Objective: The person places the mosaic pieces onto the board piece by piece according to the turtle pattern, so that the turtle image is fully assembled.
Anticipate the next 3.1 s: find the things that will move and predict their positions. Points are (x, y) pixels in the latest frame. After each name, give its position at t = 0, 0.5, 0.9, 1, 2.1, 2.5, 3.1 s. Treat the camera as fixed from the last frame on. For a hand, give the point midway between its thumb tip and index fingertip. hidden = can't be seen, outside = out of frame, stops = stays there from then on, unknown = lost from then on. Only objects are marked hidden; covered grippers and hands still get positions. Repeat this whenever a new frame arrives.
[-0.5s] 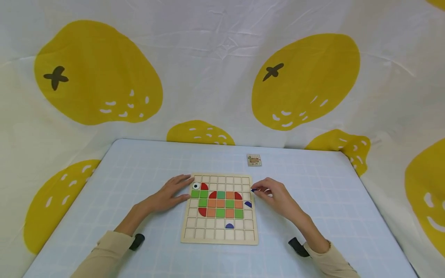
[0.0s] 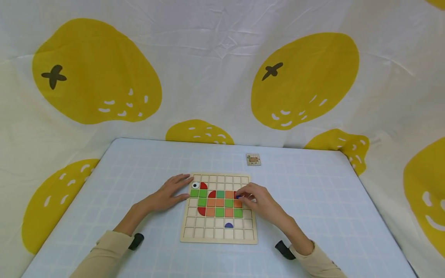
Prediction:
blue semicircle mosaic piece: (238, 197) (225, 206) (216, 212) (213, 214) (209, 225) stops
right hand: (237, 200) (223, 209) (213, 215) (211, 218) (207, 225) (216, 215) unknown

